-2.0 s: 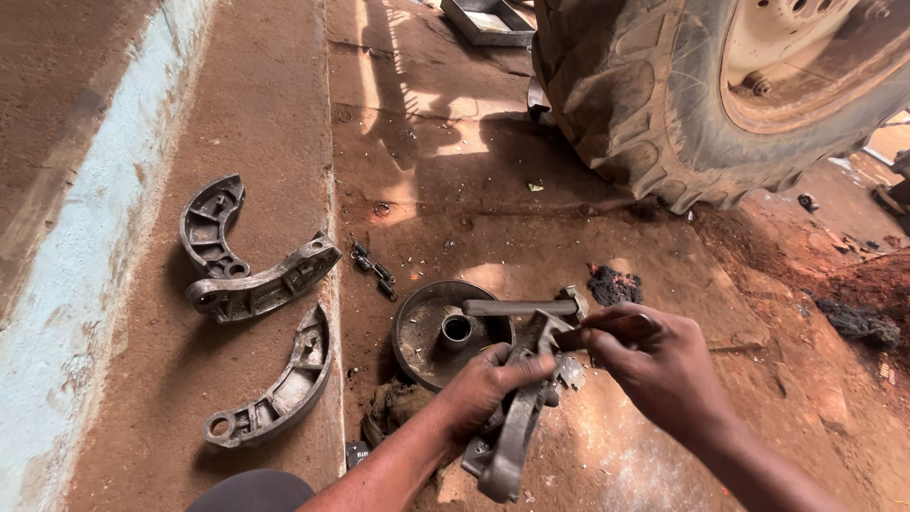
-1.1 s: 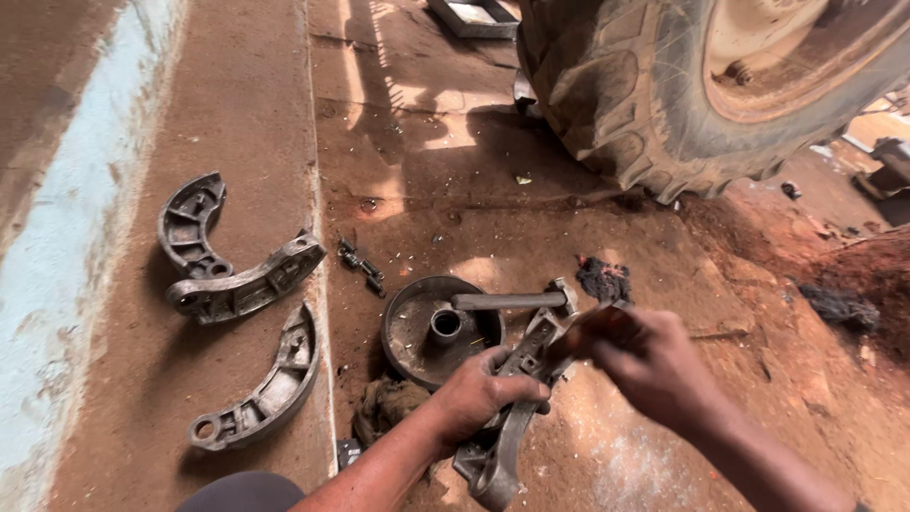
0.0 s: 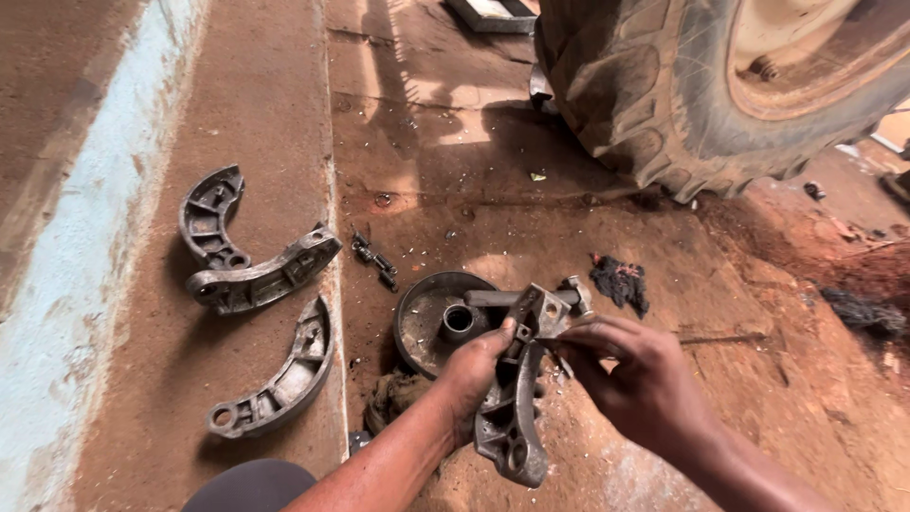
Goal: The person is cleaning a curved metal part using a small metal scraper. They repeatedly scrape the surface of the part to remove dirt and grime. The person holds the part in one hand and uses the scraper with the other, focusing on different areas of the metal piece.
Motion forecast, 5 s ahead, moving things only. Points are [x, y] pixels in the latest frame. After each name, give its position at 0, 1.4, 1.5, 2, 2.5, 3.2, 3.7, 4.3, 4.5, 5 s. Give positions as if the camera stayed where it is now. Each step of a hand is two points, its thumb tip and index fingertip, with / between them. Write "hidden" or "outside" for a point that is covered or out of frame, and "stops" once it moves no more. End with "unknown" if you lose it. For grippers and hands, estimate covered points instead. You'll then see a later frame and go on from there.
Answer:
curved metal brake shoe: [518, 384] [512, 375] [511, 365] [510, 354] [510, 337] [512, 344] [514, 353] [505, 346] [503, 340] [500, 334]
flat rusty metal scraper: [566, 341] [555, 395] [550, 382] [544, 335] [534, 381] [542, 351] [551, 348] [538, 361] [537, 358] [529, 376]
left hand: [507, 319]/[534, 355] [517, 319]/[530, 332] [507, 315]/[525, 322] [515, 318]/[526, 337] [527, 324]/[515, 291] [523, 320]/[524, 299] [523, 324]/[526, 315] [512, 313]/[516, 310] [509, 310]/[513, 306] [502, 300]/[504, 291]
right hand: [561, 362]/[549, 350] [541, 409]/[530, 407] [540, 394]/[531, 400] [548, 353]/[534, 348] [531, 398]/[522, 386] [543, 361]/[538, 364] [543, 363]/[536, 359] [531, 370]/[525, 369] [530, 370]/[522, 374] [524, 392]/[517, 395]

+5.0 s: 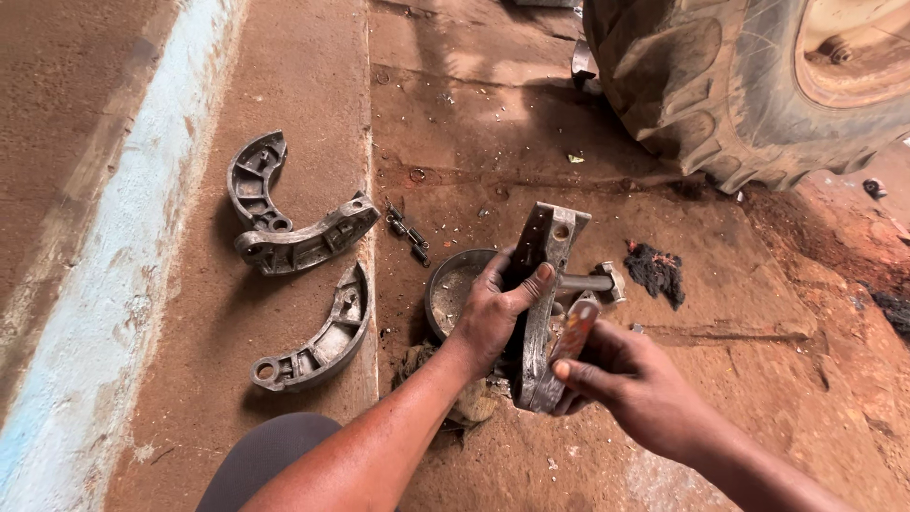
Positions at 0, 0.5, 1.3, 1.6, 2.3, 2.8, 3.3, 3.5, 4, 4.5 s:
curved metal brake shoe: [540, 306] [546, 311] [542, 311] [547, 309] [551, 322] [556, 329] [551, 321] stops
flat rusty metal scraper: [567, 348] [572, 323] [570, 332] [557, 349] [581, 313] [579, 340] [592, 317] [584, 329] [588, 319] [579, 336]
left hand: [546, 271]/[544, 265] [557, 280]/[553, 280] [554, 275]/[554, 267] [558, 280]/[552, 271] [566, 286]/[564, 292] [570, 287]/[560, 282] [558, 275]/[562, 284] stops
right hand: [563, 364]/[553, 367] [566, 348]/[560, 351] [565, 339]/[548, 337] [554, 356]/[540, 352] [576, 345]/[562, 346] [572, 357]/[557, 359] [580, 328]/[572, 330] [576, 332]/[564, 342] [579, 323]/[570, 331] [572, 339]/[562, 349]

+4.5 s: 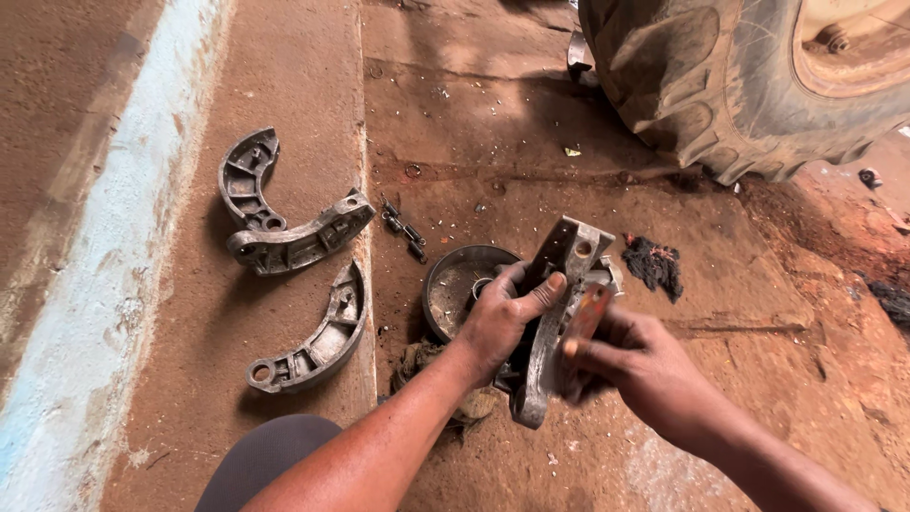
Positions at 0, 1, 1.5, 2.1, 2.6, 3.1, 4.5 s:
curved metal brake shoe: [552, 319] [556, 326] [550, 345] [554, 366] [552, 349] [551, 342] [536, 304]
flat rusty metal scraper: [580, 336] [568, 340] [597, 319] [587, 336] [625, 290] [630, 314] hidden
left hand: [560, 276]/[560, 278] [563, 285]/[569, 292] [544, 298]/[570, 331] [562, 309]/[581, 343] [550, 290]/[578, 320] [548, 274]/[586, 324] [522, 252]/[556, 291]
right hand: [574, 339]/[563, 348] [569, 360]/[553, 357] [590, 344]/[579, 336] [582, 352]/[570, 352] [614, 310]/[605, 310] [610, 322]/[611, 327] [506, 433]/[514, 435]

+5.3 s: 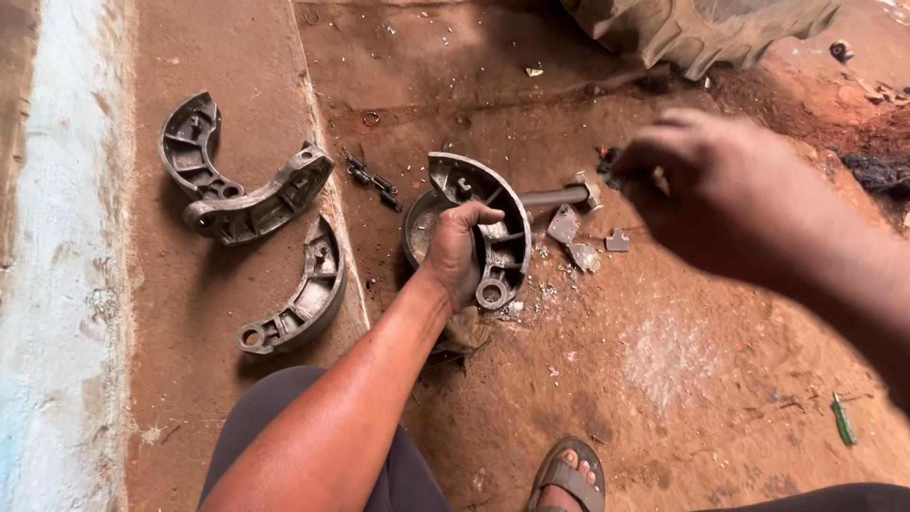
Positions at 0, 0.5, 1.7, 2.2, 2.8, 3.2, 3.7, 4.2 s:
curved metal brake shoe: [498, 225] [501, 240] [488, 236] [490, 243] [494, 248] [486, 241] [479, 223] [475, 219]
flat rusty metal scraper: hidden [528, 264] [508, 277] [507, 259] [509, 262] [496, 261] [504, 274] [495, 280]
left hand: [494, 212]/[511, 216] [478, 208]/[521, 212] [486, 205]/[498, 220] [489, 217]/[511, 247] [494, 222]/[507, 253] [483, 214]/[505, 234] [462, 197]/[487, 189] [456, 195]/[473, 166]
right hand: [627, 181]/[632, 196] [547, 271]/[533, 265] [524, 280]/[514, 273] [527, 264]/[501, 252] [527, 275]/[498, 260] [523, 279]/[499, 260] [528, 287]/[502, 277] [509, 300]/[492, 288]

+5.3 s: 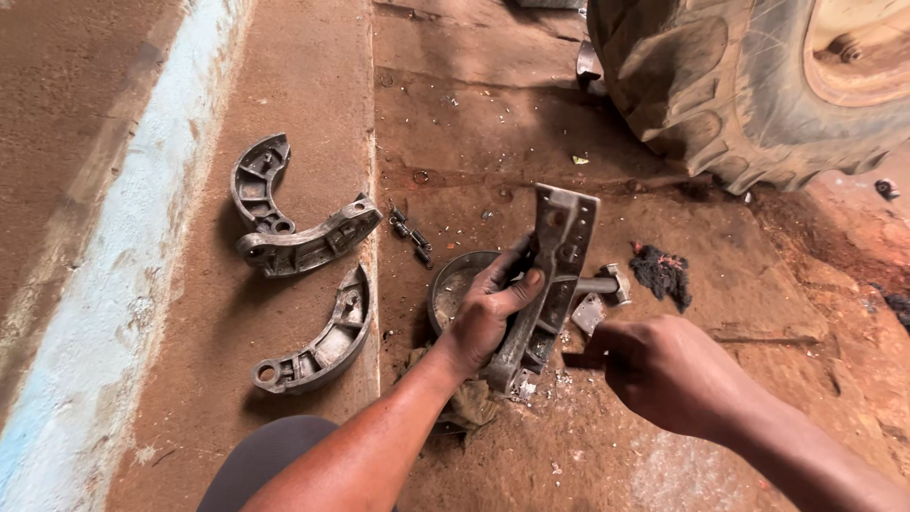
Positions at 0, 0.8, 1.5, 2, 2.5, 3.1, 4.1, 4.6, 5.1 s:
curved metal brake shoe: [547, 289] [542, 290] [531, 287] [529, 285] [536, 293] [546, 308] [542, 352] [541, 362] [571, 321]
flat rusty metal scraper: [586, 361] [555, 343] [554, 339] [548, 341] [548, 338] [560, 366] [570, 392] [568, 369] [620, 354]
left hand: [534, 269]/[540, 232] [526, 268]/[541, 237] [517, 263]/[533, 232] [501, 256]/[536, 250] [518, 259]/[545, 255] [535, 273]/[557, 290] [546, 315]/[565, 332] [543, 330]/[561, 333] [571, 288]/[584, 289]
right hand: [602, 362]/[591, 356] [576, 353]/[562, 340] [573, 352]/[555, 342] [564, 353]/[553, 346] [587, 353]/[538, 337] [571, 385]/[556, 371] [588, 407]/[557, 391] [611, 383]/[559, 361] [618, 368]/[590, 342]

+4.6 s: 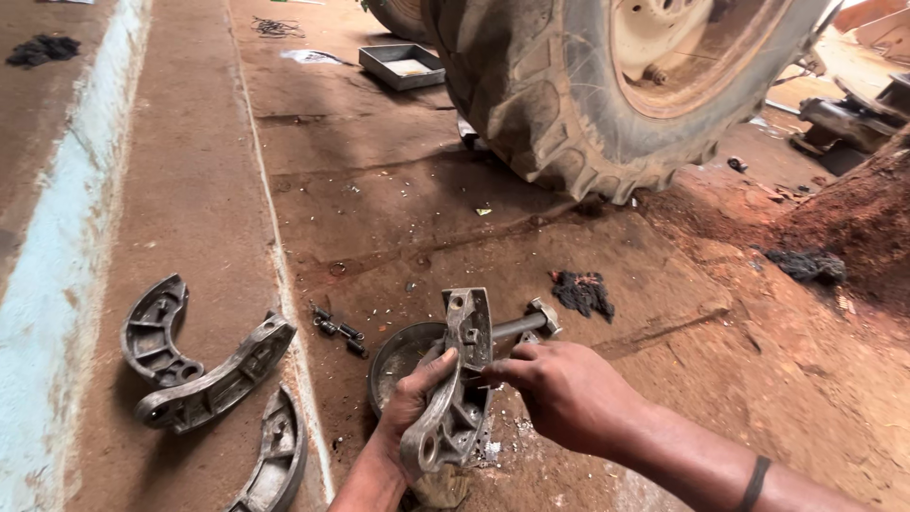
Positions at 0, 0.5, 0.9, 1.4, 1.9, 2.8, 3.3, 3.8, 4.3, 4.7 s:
curved metal brake shoe: [458, 381] [475, 333] [476, 304] [472, 302] [479, 317] [478, 304] [486, 332] stops
flat rusty metal scraper: [483, 380] [506, 360] [509, 328] [502, 323] [511, 336] [518, 318] [511, 332] [519, 297] [522, 298] [512, 295]
left hand: [450, 350]/[473, 346] [464, 303]/[480, 298] [466, 279]/[497, 294] [460, 276]/[489, 286] [464, 278]/[499, 291] [466, 285]/[490, 291] [475, 294]/[505, 304] [463, 288]/[501, 300] [485, 317]/[504, 324] [479, 311]/[500, 326]
right hand: [525, 380]/[473, 375] [509, 373]/[475, 358] [523, 340]/[490, 331] [528, 338]/[501, 327] [528, 341]/[498, 341] [546, 339]/[514, 324] [504, 352]/[493, 344] [521, 304]/[509, 310] [511, 325]/[506, 323] [502, 323]/[495, 322]

